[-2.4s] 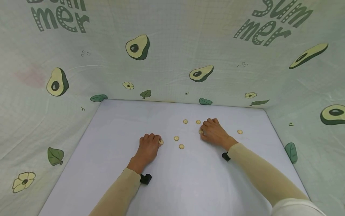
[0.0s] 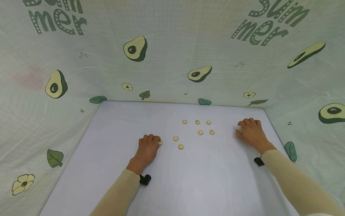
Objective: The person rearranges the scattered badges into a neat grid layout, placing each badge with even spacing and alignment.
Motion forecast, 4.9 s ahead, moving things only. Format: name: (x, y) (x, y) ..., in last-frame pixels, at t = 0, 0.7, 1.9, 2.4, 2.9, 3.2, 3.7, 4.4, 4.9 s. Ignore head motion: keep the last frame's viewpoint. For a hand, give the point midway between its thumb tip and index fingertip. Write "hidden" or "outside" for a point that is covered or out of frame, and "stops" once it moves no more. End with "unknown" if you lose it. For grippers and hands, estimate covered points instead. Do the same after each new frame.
small round yellow badge: hidden (239, 131) (234, 130) (220, 129) (208, 128) (201, 129) (190, 133) (187, 133) (187, 133)
right hand: (242, 128) (243, 132) (238, 131) (223, 129) (211, 128) (205, 130) (193, 133) (189, 134) (188, 134)

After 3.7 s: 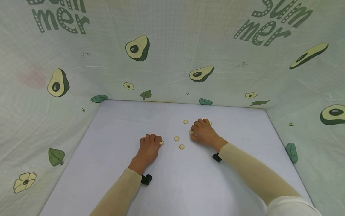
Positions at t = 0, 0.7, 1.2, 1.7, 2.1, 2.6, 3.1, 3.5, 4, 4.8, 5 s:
right hand: (194, 133) (190, 134) (189, 133) (190, 134) (186, 142) (183, 149) (184, 149) (184, 149) (183, 149) (185, 147) (187, 145)

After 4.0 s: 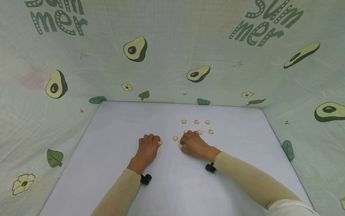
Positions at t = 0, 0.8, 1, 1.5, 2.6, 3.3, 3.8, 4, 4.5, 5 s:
small round yellow badge: (181, 146) (182, 145) (182, 144) (196, 142) (216, 142) stops
right hand: (182, 148) (183, 146) (185, 144) (198, 142) (219, 143) (220, 144) (220, 144) (220, 144) (218, 141) (194, 134)

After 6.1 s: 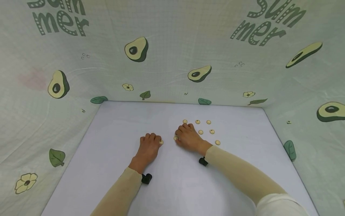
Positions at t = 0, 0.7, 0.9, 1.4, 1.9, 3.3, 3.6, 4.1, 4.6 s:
small round yellow badge: (176, 138) (175, 139) (176, 139) (185, 138) (198, 141) (205, 143) stops
small round yellow badge: (161, 142) (161, 142) (161, 142) (161, 142) (161, 142) (161, 142) (162, 142) (164, 142) (178, 142)
left hand: (161, 144) (160, 145) (160, 145) (161, 145) (161, 144) (161, 145) (161, 145) (163, 144) (177, 144)
right hand: (177, 139) (177, 140) (178, 140) (188, 139) (201, 142) (208, 145) stops

